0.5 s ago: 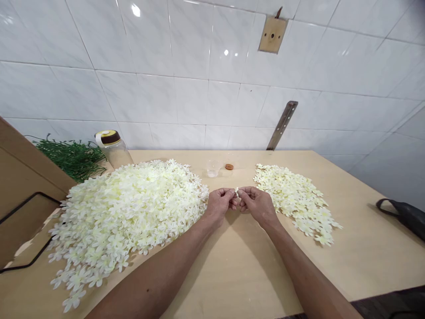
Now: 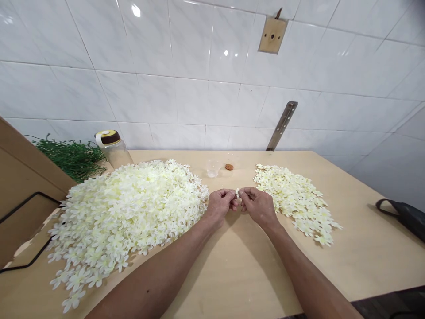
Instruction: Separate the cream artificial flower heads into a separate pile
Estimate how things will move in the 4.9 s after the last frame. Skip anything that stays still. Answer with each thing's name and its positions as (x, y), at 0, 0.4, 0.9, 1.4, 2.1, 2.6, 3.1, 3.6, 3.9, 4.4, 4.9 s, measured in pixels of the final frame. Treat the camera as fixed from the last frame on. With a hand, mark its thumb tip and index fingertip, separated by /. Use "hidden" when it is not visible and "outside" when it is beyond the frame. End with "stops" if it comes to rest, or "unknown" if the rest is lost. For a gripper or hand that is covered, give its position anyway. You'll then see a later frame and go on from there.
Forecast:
single cream flower head: hidden hidden hidden (247, 187) (243, 191) (240, 192) hidden hidden hidden hidden hidden
right hand: (239, 191)/(239, 195) (241, 191)/(240, 196) (243, 188)/(243, 196) (249, 187)/(253, 194) (248, 191)/(246, 186) (245, 186)/(248, 190) (210, 179)/(210, 175) (235, 191)/(236, 188) (236, 190)/(237, 191) (237, 189)/(238, 194) (235, 191)/(236, 195)

